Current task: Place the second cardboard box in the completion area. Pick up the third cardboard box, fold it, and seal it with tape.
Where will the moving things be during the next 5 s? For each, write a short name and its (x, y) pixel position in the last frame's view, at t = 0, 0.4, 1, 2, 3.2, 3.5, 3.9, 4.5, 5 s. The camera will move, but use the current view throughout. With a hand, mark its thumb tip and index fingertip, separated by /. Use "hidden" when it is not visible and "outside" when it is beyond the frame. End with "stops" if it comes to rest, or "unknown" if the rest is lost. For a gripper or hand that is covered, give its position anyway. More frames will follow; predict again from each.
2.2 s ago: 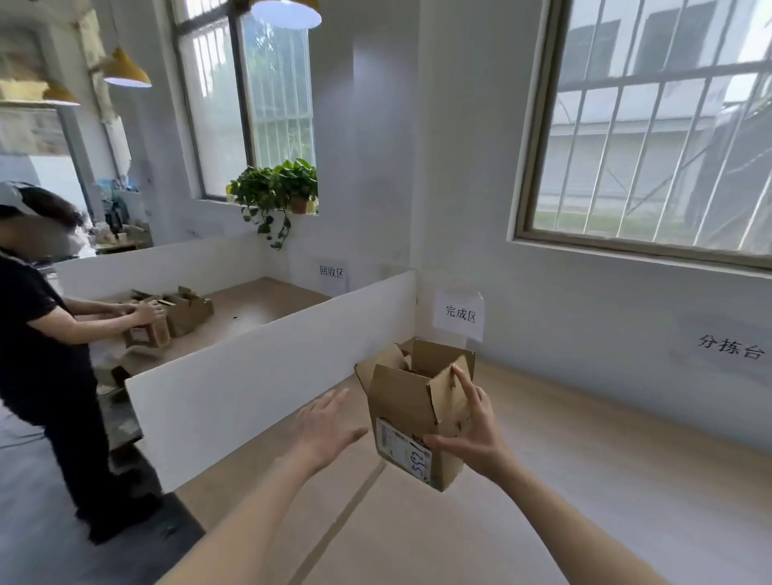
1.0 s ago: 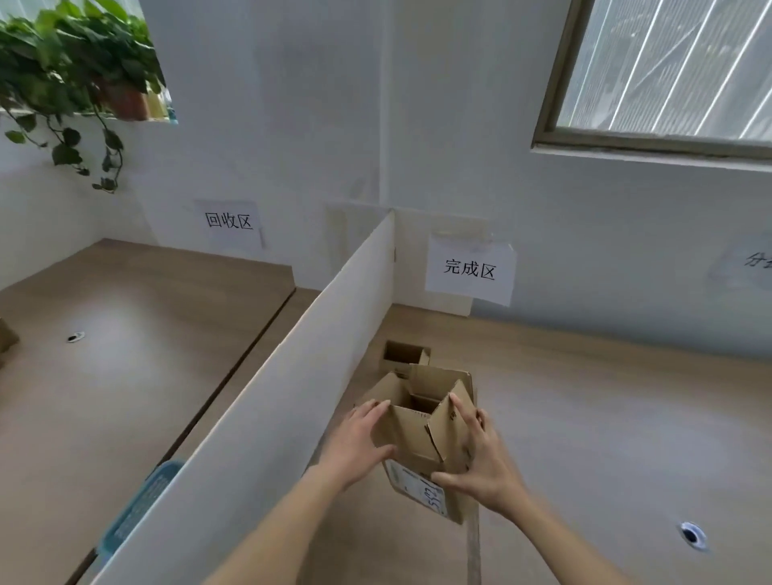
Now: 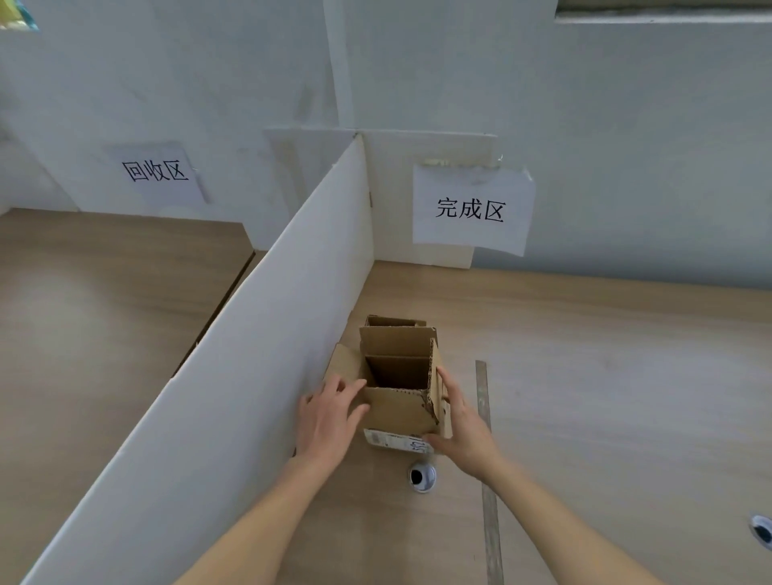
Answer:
open cardboard box with white label: (396, 392) (390, 385) (386, 376) stops
left hand: (364, 401)/(360, 378) (368, 398)/(362, 365) (385, 424)/(371, 381) unknown
right hand: (421, 441)/(440, 364) (413, 436)/(435, 367) (449, 445)/(466, 383) unknown

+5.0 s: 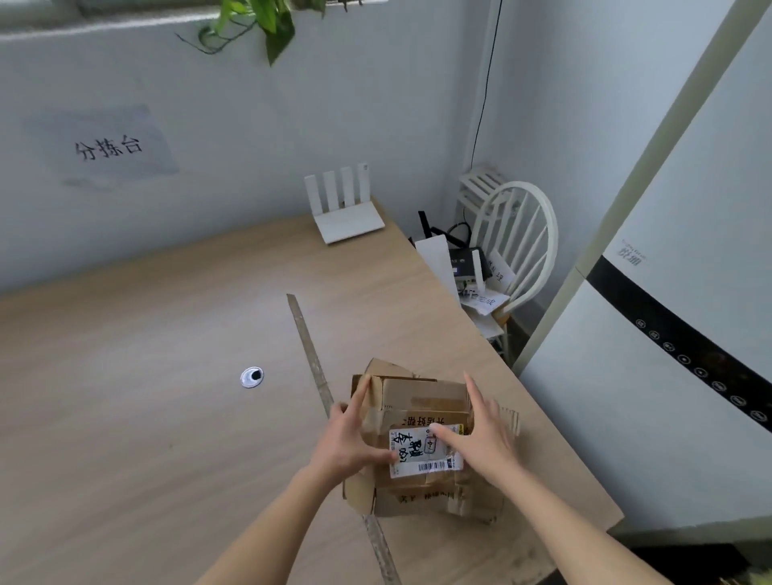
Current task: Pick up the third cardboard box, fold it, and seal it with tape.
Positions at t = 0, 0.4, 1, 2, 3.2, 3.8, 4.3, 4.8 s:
small cardboard box with handwritten label: (413, 446) (282, 541) outside outside outside outside outside outside
left hand: (403, 457)/(367, 373) outside/(238, 482) outside outside outside outside outside outside
right hand: (429, 424)/(468, 370) (325, 521)/(332, 507) outside outside outside outside outside outside

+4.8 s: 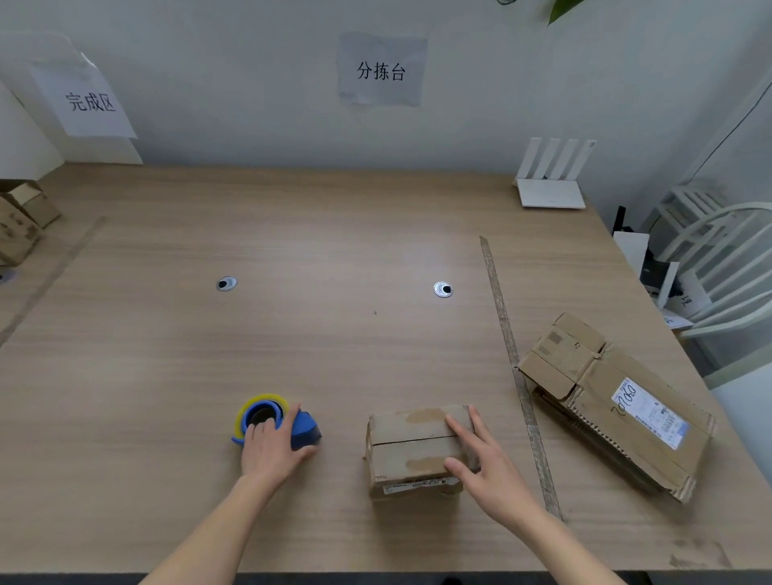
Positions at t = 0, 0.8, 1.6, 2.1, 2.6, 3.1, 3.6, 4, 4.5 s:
small cardboard box with handwritten label: (416, 451) (452, 464) (484, 461) stops
blue tape dispenser with yellow roll: (275, 426) (381, 459) (380, 456) (393, 447) (426, 437) (432, 438) (402, 444) (407, 454) (408, 457)
left hand: (312, 437)/(295, 395) (425, 442)/(403, 433) (424, 445)/(408, 424) (435, 436)/(406, 422) (465, 428)/(427, 422) (479, 421)/(440, 421) (448, 429)/(404, 422) (446, 443)/(401, 433) (451, 448)/(408, 435)
right hand: (444, 460)/(446, 415) (443, 462)/(442, 416) (420, 449)/(413, 452) (430, 441)/(433, 452) (492, 430)/(493, 442) (490, 399)/(482, 409) (472, 416)/(471, 429) (475, 425)/(472, 436) (480, 435)/(477, 446)

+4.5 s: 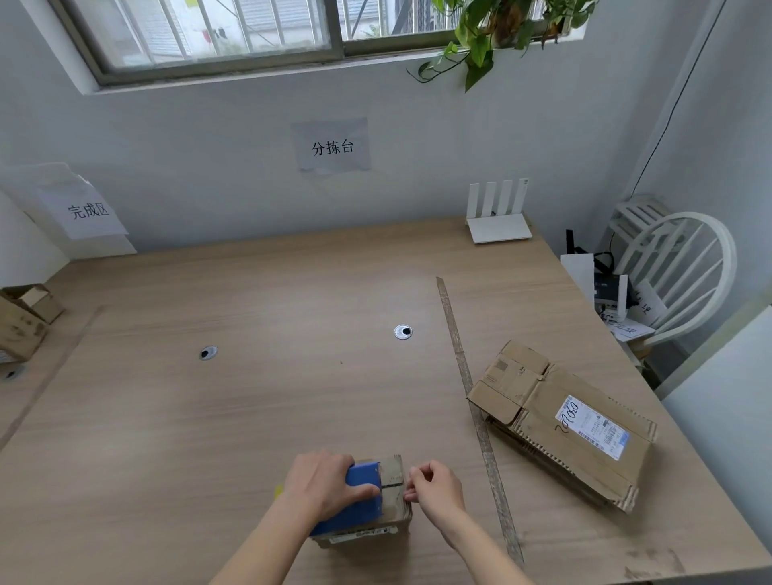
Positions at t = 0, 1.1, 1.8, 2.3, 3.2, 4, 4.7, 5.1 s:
small cardboard box with handwritten label: (372, 504) (370, 501) (357, 500) (342, 506) (337, 509) (334, 510) (340, 500) (323, 477)
blue tape dispenser with yellow roll: (340, 497) (340, 491) (310, 499) (249, 531) (241, 534) (230, 539) stops
left hand: (377, 484)/(346, 476) (381, 482)/(346, 477) (344, 487)/(312, 484) (288, 510)/(258, 518) (275, 509)/(259, 501) (312, 498)/(305, 526) (322, 478)/(300, 452) (313, 493)/(304, 465)
right hand: (415, 468)/(413, 479) (393, 470)/(412, 459) (396, 479)/(404, 456) (388, 480)/(392, 457) (389, 484)/(393, 464) (384, 484)/(395, 485) (350, 539)/(368, 468) (336, 512)/(348, 464)

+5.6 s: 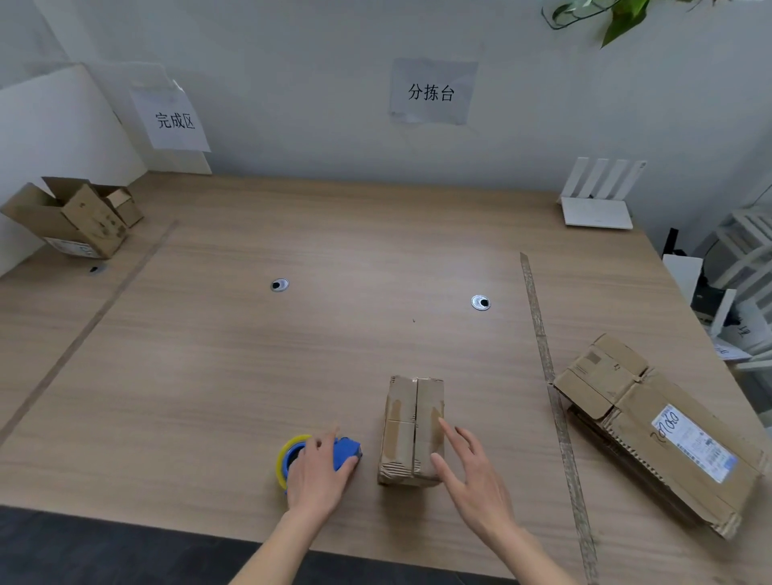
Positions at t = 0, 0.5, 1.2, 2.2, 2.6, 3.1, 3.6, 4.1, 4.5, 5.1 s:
small cardboard box with handwritten label: (411, 431) (411, 431) (411, 431) (411, 431) (411, 431) (392, 420) stops
blue tape dispenser with yellow roll: (316, 460) (326, 444) (320, 405) (332, 452) (337, 462) (337, 466) (320, 478) (312, 484) (306, 486) (317, 473)
left hand: (354, 450)/(331, 420) (341, 445)/(334, 426) (336, 418)/(341, 377) (365, 450)/(357, 427) (366, 458)/(357, 439) (366, 454)/(360, 437) (346, 461)/(342, 445) (340, 469)/(336, 460) (334, 472)/(319, 462) (335, 458)/(321, 439)
right hand: (433, 453)/(441, 416) (445, 427)/(452, 393) (363, 385)/(359, 388) (461, 466)/(461, 485) (436, 475)/(467, 458) (388, 452)/(406, 416) (388, 455)/(403, 416) (389, 457)/(404, 417) (390, 457)/(405, 416) (376, 463)/(410, 415)

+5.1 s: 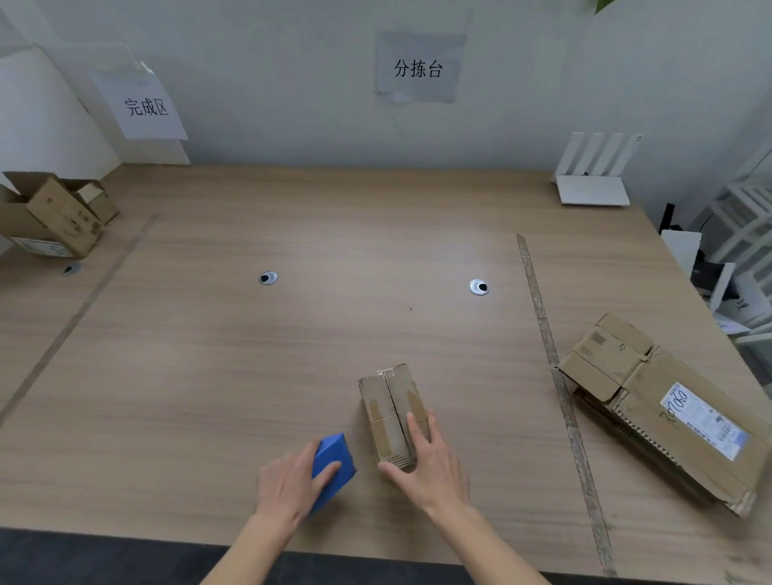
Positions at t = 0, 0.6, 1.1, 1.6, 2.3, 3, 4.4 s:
small cardboard box with handwritten label: (394, 415) (430, 453) (440, 441) (438, 437) (438, 437) (438, 437) (435, 430)
blue tape dispenser with yellow roll: (317, 473) (288, 467) (288, 467) (288, 467) (339, 438) (329, 459) (364, 474)
left hand: (336, 456)/(320, 437) (381, 476)/(353, 408) (440, 474)/(425, 423) (366, 478)/(344, 432) (354, 458)/(350, 417) (362, 464)/(363, 425) (399, 464)/(386, 445)
right hand: (379, 460)/(412, 407) (484, 440)/(434, 394) (455, 465)/(451, 423) (461, 446)/(459, 410) (404, 427)/(405, 391) (474, 444)/(471, 449) (412, 460)/(464, 413)

